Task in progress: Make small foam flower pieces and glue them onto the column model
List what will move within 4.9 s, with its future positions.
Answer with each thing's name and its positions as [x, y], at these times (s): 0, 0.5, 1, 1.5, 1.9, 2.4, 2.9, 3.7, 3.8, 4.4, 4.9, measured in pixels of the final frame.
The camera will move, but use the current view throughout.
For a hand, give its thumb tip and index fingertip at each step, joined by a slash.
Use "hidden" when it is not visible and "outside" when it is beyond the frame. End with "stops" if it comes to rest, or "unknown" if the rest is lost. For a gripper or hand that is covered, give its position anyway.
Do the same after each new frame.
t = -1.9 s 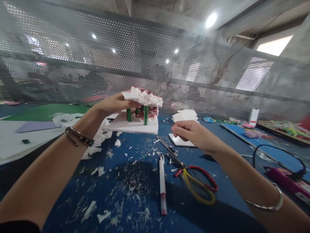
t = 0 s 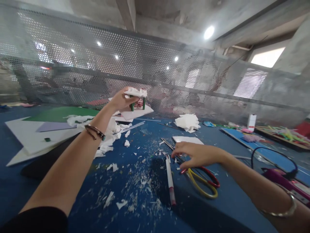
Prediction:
white foam model with green columns: [135, 105] [144, 112] [142, 119] [142, 123] [151, 122] [153, 125] [151, 130] [150, 133] [150, 133] [155, 125] [139, 140]
left hand: [139, 98]/[138, 93] [148, 102]/[149, 103] [142, 115]/[151, 106] [147, 119]/[151, 111] [155, 120]/[158, 106] [138, 121]/[137, 114] [136, 130]/[139, 126] [156, 122]/[156, 114] [158, 131]/[158, 117] [151, 123]/[157, 114] [134, 142]/[141, 127]
right hand: [178, 164]/[172, 157] [156, 132]/[153, 132] [165, 137]/[155, 123] [169, 155]/[173, 164] [158, 134]/[158, 139] [161, 132]/[160, 134] [157, 140]/[156, 138] [186, 148]/[190, 155] [188, 150]/[190, 157] [188, 158]/[188, 161] [180, 150]/[179, 155]

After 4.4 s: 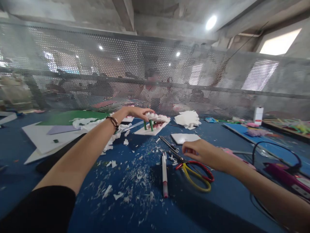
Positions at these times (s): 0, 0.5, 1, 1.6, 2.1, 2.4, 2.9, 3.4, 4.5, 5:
white foam model with green columns: [153, 124] [137, 139] [135, 138] [148, 128] stops
thin white foam strip: hidden hidden hidden hidden hidden hidden hidden hidden [142, 127] [148, 150]
left hand: [149, 123]/[155, 113] [132, 141]/[140, 126] [137, 137]/[140, 124] [152, 128]/[150, 118] [153, 122]/[150, 113] [150, 119]/[146, 113] [122, 125]/[123, 120] [113, 114]/[112, 111] [132, 104]/[129, 119] [130, 136]/[126, 141]
right hand: [184, 154]/[185, 158] [176, 147]/[176, 152] [168, 148]/[168, 147] [165, 132]/[164, 128] [157, 128]/[157, 124] [156, 127]/[156, 123] unknown

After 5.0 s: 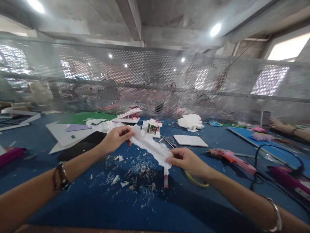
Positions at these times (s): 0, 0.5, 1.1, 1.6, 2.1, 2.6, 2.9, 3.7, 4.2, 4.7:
thin white foam strip: [151, 146] [160, 163] [159, 161] [159, 160] [161, 157] [159, 155] [149, 157] [159, 150] [163, 154] [164, 154]
left hand: [136, 133]/[132, 138] [139, 166]/[140, 170] [139, 181]/[140, 183] [141, 178]/[136, 184] [138, 180]/[140, 178] [142, 167]/[141, 170] [152, 151]/[150, 155] [158, 141]/[157, 141] [160, 144]/[158, 145] [158, 143]/[159, 139]
right hand: [164, 160]/[171, 164] [177, 160]/[173, 151] [144, 188]/[144, 181] [144, 177]/[145, 183] [144, 181]/[143, 179] [147, 166]/[145, 168] [149, 154]/[151, 150] [158, 142]/[160, 143] [160, 144]/[159, 140] [160, 144]/[160, 144]

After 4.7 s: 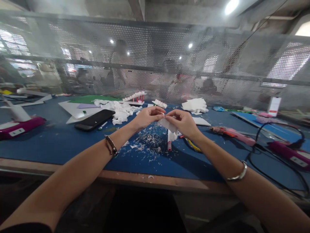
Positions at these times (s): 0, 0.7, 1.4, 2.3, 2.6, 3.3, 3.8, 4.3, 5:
thin white foam strip: [169, 127] [172, 133] [171, 132] [172, 133] [172, 133] [172, 132] [171, 134] [172, 134] [168, 131]
left hand: [164, 117]/[165, 114] [165, 116]/[165, 117] [166, 117]/[168, 116] [165, 116]/[169, 110] [165, 115]/[166, 113] [166, 116]/[166, 117] [167, 119]/[164, 122] [167, 120]/[165, 118] [166, 117]/[165, 119]

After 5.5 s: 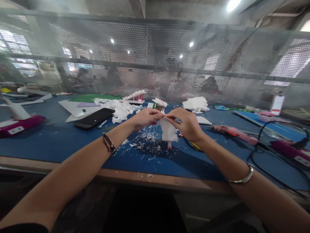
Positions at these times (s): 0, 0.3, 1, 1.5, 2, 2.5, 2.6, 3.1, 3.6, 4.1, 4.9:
left hand: [164, 116]/[165, 120] [167, 118]/[164, 121] [166, 118]/[166, 118] [166, 115]/[167, 117] [166, 115]/[165, 118] [168, 120]/[165, 121] [167, 122]/[164, 122] [165, 120]/[164, 122] [166, 117]/[164, 120] stops

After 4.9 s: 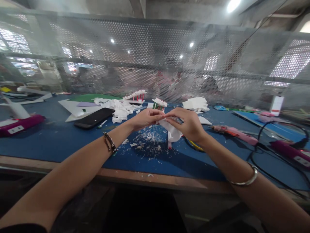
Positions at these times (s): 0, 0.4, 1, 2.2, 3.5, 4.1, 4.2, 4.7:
thin white foam strip: [172, 130] [175, 131] [175, 131] [172, 124] [173, 125] [172, 123] stops
right hand: [167, 119]/[164, 119] [167, 118]/[167, 121] [168, 117]/[169, 118] [170, 113]/[167, 112] [167, 119]/[164, 117] [167, 118]/[164, 116] [168, 117]/[165, 116] [167, 117]/[168, 119]

